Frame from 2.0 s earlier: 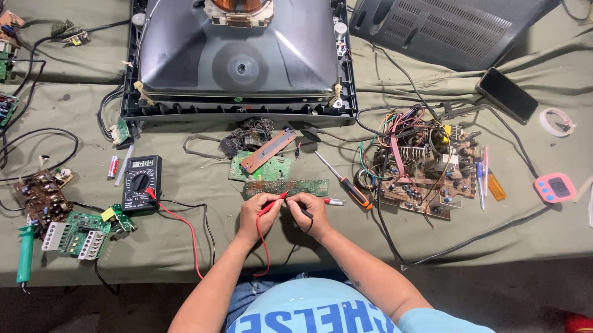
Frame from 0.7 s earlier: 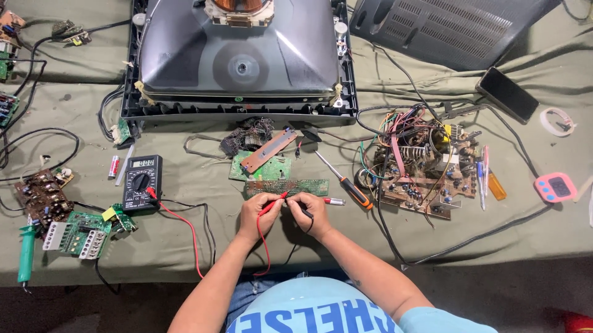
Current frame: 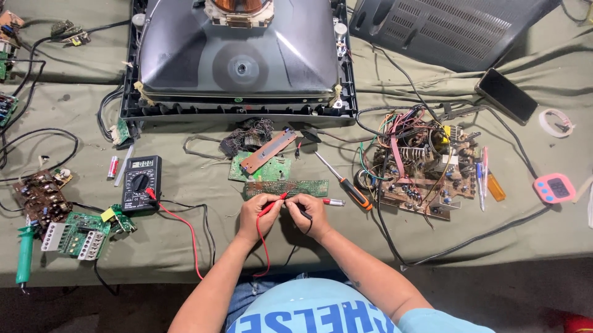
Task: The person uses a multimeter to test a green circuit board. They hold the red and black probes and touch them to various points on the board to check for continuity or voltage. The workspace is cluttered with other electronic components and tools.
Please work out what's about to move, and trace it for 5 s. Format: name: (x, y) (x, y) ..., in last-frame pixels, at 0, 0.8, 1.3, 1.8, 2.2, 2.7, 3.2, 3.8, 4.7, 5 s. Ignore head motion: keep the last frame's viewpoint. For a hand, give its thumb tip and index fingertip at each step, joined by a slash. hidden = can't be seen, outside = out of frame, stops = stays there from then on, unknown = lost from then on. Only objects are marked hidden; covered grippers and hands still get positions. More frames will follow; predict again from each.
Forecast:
red multimeter probe: (271, 204) (271, 205) (270, 206) (263, 210) (261, 211) (263, 211) (267, 210) (270, 212) stops

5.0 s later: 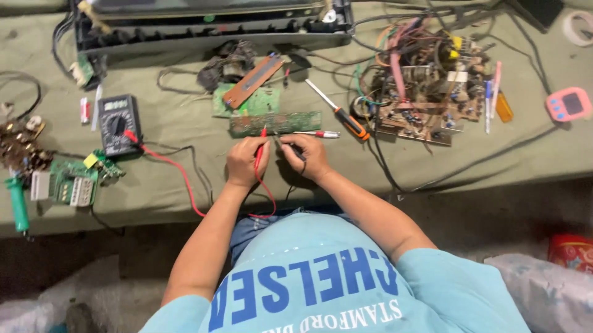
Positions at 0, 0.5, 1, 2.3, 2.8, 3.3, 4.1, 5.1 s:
right hand: (283, 146)/(279, 141) (283, 143)/(280, 139) (287, 140)/(283, 136) stops

